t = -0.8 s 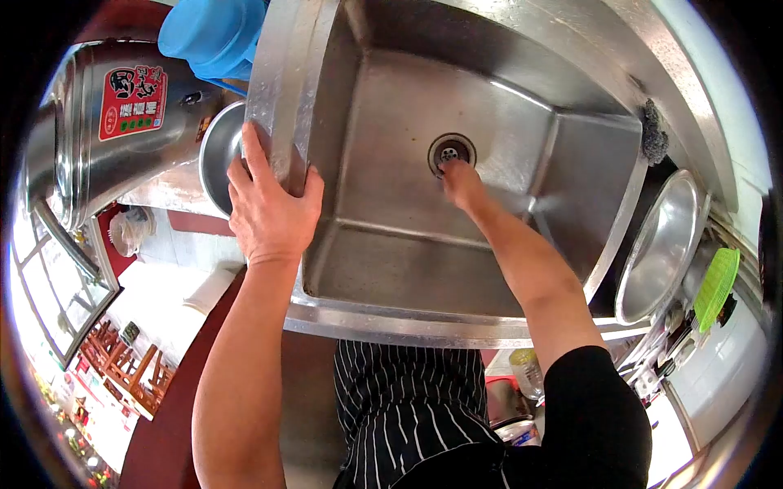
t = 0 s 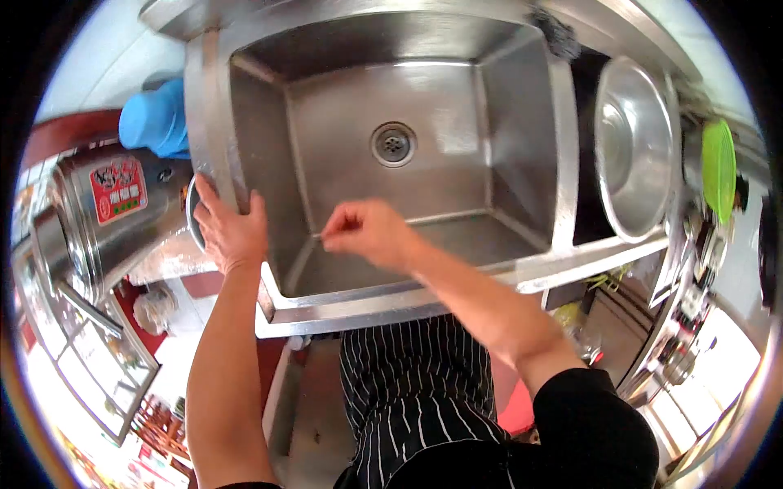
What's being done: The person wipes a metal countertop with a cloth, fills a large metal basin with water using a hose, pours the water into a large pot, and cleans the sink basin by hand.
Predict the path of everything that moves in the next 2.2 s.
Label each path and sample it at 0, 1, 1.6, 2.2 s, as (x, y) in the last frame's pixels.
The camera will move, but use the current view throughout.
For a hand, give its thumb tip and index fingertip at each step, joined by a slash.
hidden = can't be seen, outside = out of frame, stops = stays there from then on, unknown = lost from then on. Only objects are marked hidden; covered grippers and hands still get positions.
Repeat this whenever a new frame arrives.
left hand: (252, 195)/(196, 176) (254, 195)/(200, 178) (288, 302)/(273, 278) (346, 327)/(333, 302)
right hand: (330, 246)/(330, 240) (530, 267)/(533, 262) (587, 320)/(596, 304) unknown

